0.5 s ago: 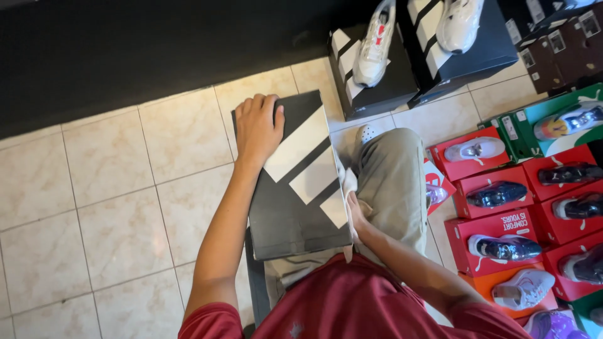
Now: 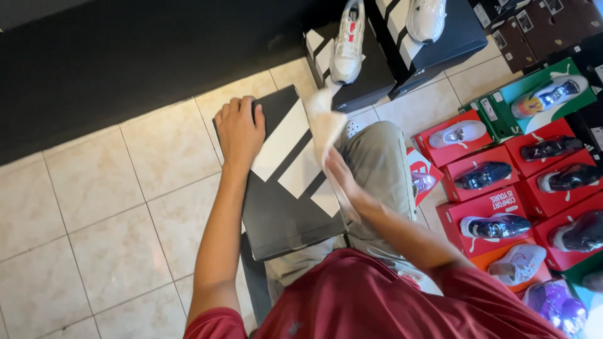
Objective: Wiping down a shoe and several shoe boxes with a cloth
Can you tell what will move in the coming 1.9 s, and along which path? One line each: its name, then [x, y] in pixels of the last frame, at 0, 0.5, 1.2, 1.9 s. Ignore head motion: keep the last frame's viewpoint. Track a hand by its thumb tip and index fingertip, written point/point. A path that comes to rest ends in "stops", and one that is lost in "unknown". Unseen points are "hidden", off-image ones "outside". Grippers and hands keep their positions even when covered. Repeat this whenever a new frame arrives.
white cloth: [326, 130] [324, 129] [336, 149] [354, 201]
right hand: [322, 160]/[321, 142] [322, 160]/[318, 136] [334, 158]/[329, 152] [350, 191]/[341, 190]

